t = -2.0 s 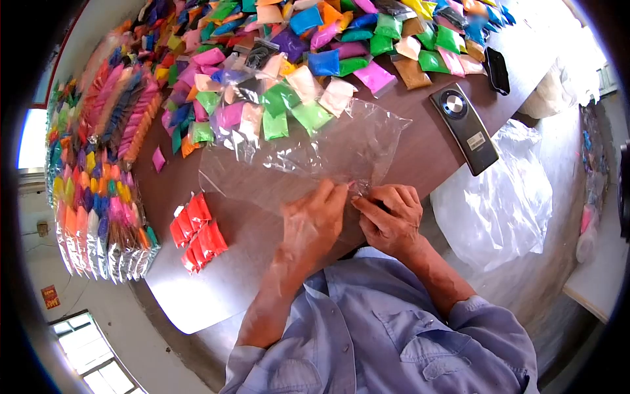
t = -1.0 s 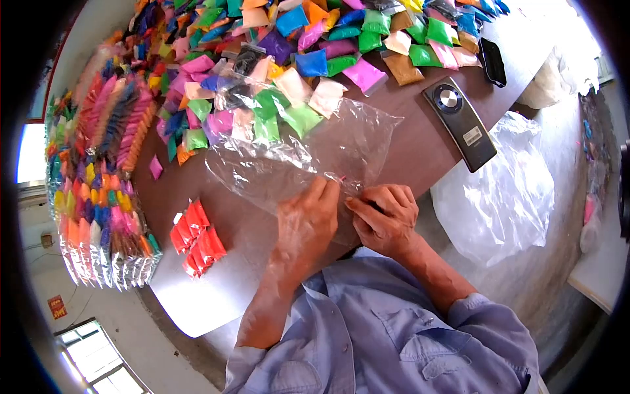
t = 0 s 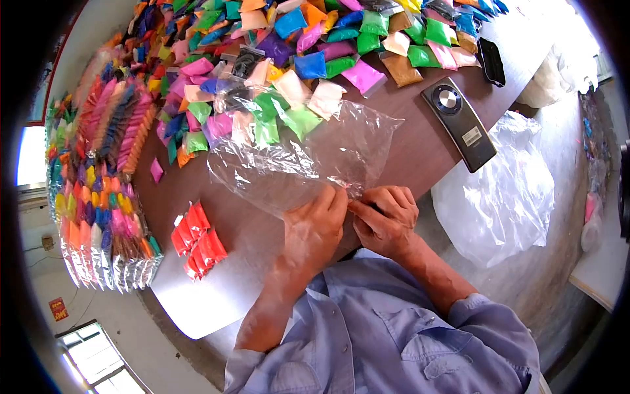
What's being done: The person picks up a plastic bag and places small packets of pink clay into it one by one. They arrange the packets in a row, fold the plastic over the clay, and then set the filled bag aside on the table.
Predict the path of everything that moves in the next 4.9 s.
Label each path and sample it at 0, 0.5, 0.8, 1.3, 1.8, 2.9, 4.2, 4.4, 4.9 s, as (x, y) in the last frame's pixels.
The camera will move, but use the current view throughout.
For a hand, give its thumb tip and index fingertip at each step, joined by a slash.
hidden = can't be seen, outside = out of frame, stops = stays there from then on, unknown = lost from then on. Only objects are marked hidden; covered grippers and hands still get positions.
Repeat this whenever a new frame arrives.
clear plastic bag: (305, 153) (306, 153) (305, 156) (299, 159) (298, 168) (284, 173) (273, 188) (277, 181) (271, 162)
thin pink plastic tool: (346, 186) (342, 179) (337, 177) (325, 180) (256, 160) hidden (296, 218) (298, 212) (173, 280)
left hand: (331, 203)/(335, 198) (332, 197)/(333, 197) (331, 197)/(332, 196) (310, 190)/(312, 186) (256, 168)/(254, 167) (225, 149)/(224, 146) (284, 222)/(280, 221) (294, 222)/(290, 220) (176, 283)/(177, 282)
right hand: (359, 211)/(350, 200) (358, 211)/(351, 200) (359, 211)/(351, 201) (362, 208)/(349, 202) (362, 205)/(348, 202) (326, 191)/(316, 159) (344, 211)/(338, 205) (348, 206)/(345, 201) (354, 176)/(348, 170)

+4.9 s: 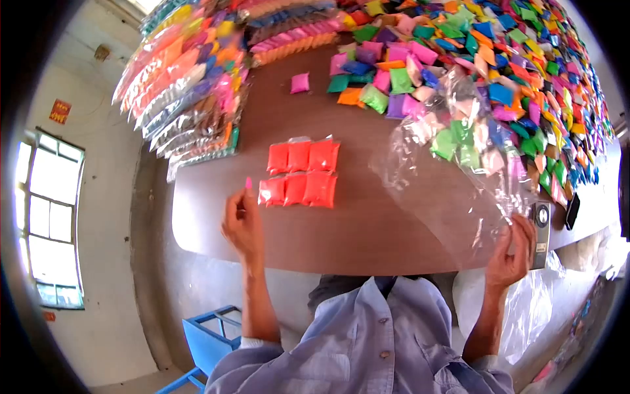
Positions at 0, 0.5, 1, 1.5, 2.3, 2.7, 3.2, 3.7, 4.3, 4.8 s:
clear plastic bag: (455, 172) (422, 189) (411, 189) (412, 191) (416, 193) (410, 192) (412, 197) (416, 198) (408, 202) (408, 203)
thin pink plastic tool: (248, 185) (232, 211) (232, 219) stops
red-pink clay packet: (272, 191) (272, 191) (272, 191) (336, 211) (452, 228) (455, 227) (465, 237) stops
left hand: (251, 191)/(251, 190) (234, 209)/(230, 206) (268, 191)/(255, 183) (325, 214)/(318, 205) (435, 237)/(447, 220) (439, 234)/(450, 219) (453, 243)/(466, 229) (456, 247)/(467, 231) (348, 207)/(344, 194) (316, 190)/(313, 172)
right hand: (501, 223)/(504, 217) (464, 221)/(467, 215) (441, 226)/(447, 218) (441, 227)/(448, 221) (443, 244)/(451, 236) (473, 217)/(483, 205) (474, 221)/(479, 213) (489, 219)/(487, 207) stops

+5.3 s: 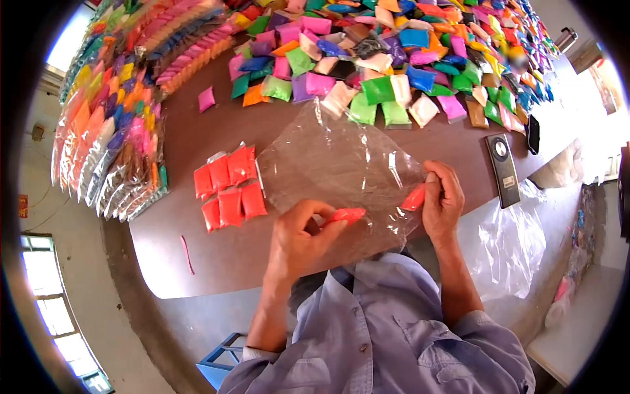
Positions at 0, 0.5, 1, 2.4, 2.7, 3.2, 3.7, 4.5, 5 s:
red-pink clay packet: (345, 216) (389, 202) (410, 188) stops
red-pink clay packet: (253, 200) (253, 200) (253, 200) (277, 215) (358, 205) (402, 185) (404, 175) stops
red-pink clay packet: (212, 215) (212, 215) (212, 215) (212, 215) (212, 215) (212, 215) (212, 215) (213, 214) (232, 237)
left hand: (337, 221)/(327, 210) (379, 210)/(370, 199) (397, 199)/(397, 185) (267, 218)/(261, 207) (347, 215)/(345, 203) (381, 194)/(379, 185) (377, 186)/(380, 177) (207, 209)/(198, 202) (227, 234)/(220, 226)

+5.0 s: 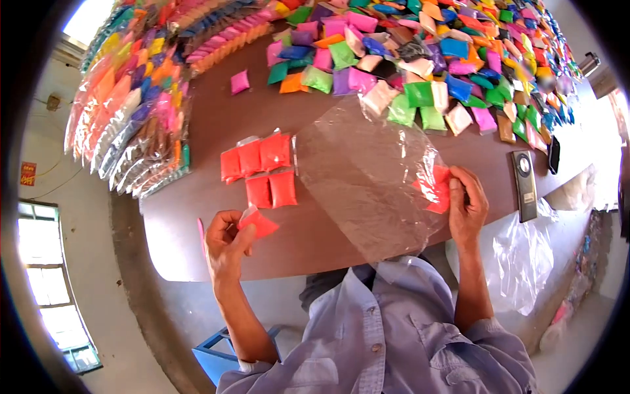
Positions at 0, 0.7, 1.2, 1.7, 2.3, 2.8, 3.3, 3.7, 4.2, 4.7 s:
red-pink clay packet: (439, 206) (438, 207) (438, 208) (434, 216) stops
red-pink clay packet: (439, 195) (439, 196) (439, 197) (433, 204) stops
red-pink clay packet: (436, 179) (437, 181) (437, 185) (430, 192) (430, 195) stops
red-pink clay packet: (258, 225) (416, 177) (433, 172) (428, 178) (423, 182) (422, 183) (422, 183) (427, 184) stops
red-pink clay packet: (283, 189) (283, 189) (283, 189) (283, 189) (283, 189) (287, 209) (315, 204) (391, 181) (405, 168) (420, 162)
left hand: (253, 221)/(246, 212) (401, 183)/(397, 174) (408, 173)/(415, 160) (404, 184)/(410, 169) (312, 190)/(306, 181) (286, 210)/(270, 189) (307, 209)/(295, 191) (378, 187)/(373, 173) (389, 172)/(387, 156) (401, 169)/(408, 155)
right hand: (454, 177)/(453, 167) (453, 178)/(453, 168) (449, 179)/(451, 169) (446, 187)/(447, 175) (448, 183)/(448, 171) (447, 184)/(447, 172) (447, 182)/(447, 172) (443, 185)/(444, 171) (438, 178)/(441, 151) (436, 180)/(439, 149)

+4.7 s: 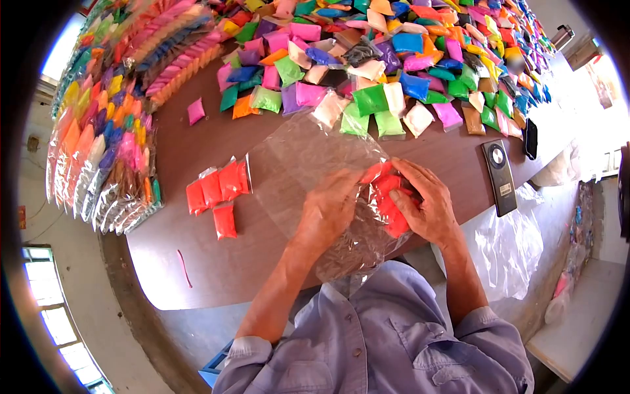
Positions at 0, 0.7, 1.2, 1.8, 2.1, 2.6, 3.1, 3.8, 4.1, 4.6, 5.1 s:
clear plastic bag: (328, 192) (322, 203) (321, 205) (325, 202) stops
red-pink clay packet: (388, 197) (381, 205) (381, 206) (383, 208) (383, 211) (384, 212) (380, 210) (375, 207) (376, 207) stops
red-pink clay packet: (376, 173) (370, 189) (370, 189) (373, 189) (381, 197) (379, 196) (377, 193) (371, 191) (371, 191) (372, 191) (373, 197)
red-pink clay packet: (224, 222) (224, 222) (224, 235) (321, 205) (355, 185) (368, 178) stops
red-pink clay packet: (196, 197) (196, 197) (196, 197) (196, 197) (196, 197) (196, 197) (196, 197) (196, 197) (196, 200) (233, 225) (319, 189)
left hand: (356, 184)/(362, 168) (276, 216)/(273, 206) (226, 232)/(208, 217) (318, 208)/(309, 194) (344, 194)/(339, 180) (349, 189)/(351, 170) (349, 189)/(354, 166) (193, 192)/(185, 187) (190, 193)/(179, 183) (218, 225)/(214, 213) (305, 197)/(300, 187)
right hand: (395, 190)/(395, 158) (390, 202)/(388, 171) (391, 201)/(389, 172) (393, 203)/(389, 173) (392, 204)/(388, 174) (386, 196)/(385, 156) stops

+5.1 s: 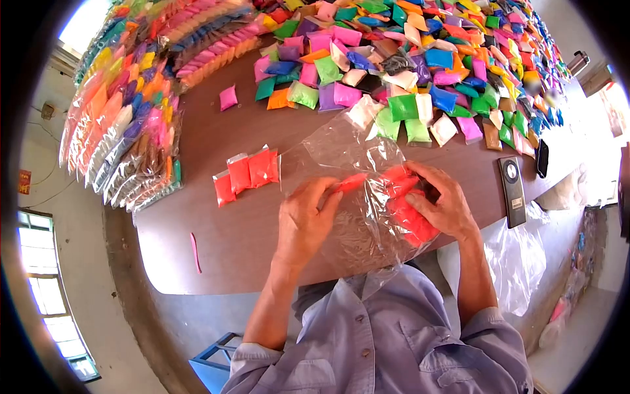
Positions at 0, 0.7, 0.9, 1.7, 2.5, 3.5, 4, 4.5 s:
red-pink clay packet: (420, 238) (421, 236) (419, 236) (418, 251) stops
red-pink clay packet: (400, 197) (401, 195) (401, 194) (395, 208) stops
red-pink clay packet: (398, 178) (398, 178) (398, 177) (393, 194) stops
red-pink clay packet: (350, 183) (387, 166) (389, 165) (388, 181) (387, 180) (389, 181) (386, 181) (390, 184)
red-pink clay packet: (224, 190) (224, 190) (224, 190) (224, 190) (225, 201) (352, 184) (348, 174) (373, 172)
left hand: (337, 190)/(334, 180) (364, 178)/(370, 162) (363, 173)/(371, 160) (343, 186)/(341, 171) (219, 197)/(210, 184) (344, 186)/(340, 180) (334, 177)/(330, 171) (352, 182)/(357, 169)
right hand: (410, 197)/(411, 160) (405, 184)/(405, 147) (403, 185)/(404, 147) (397, 202)/(397, 166) (399, 202)/(399, 164) (399, 204)/(398, 164) (397, 205)/(398, 163) (396, 205)/(399, 158)

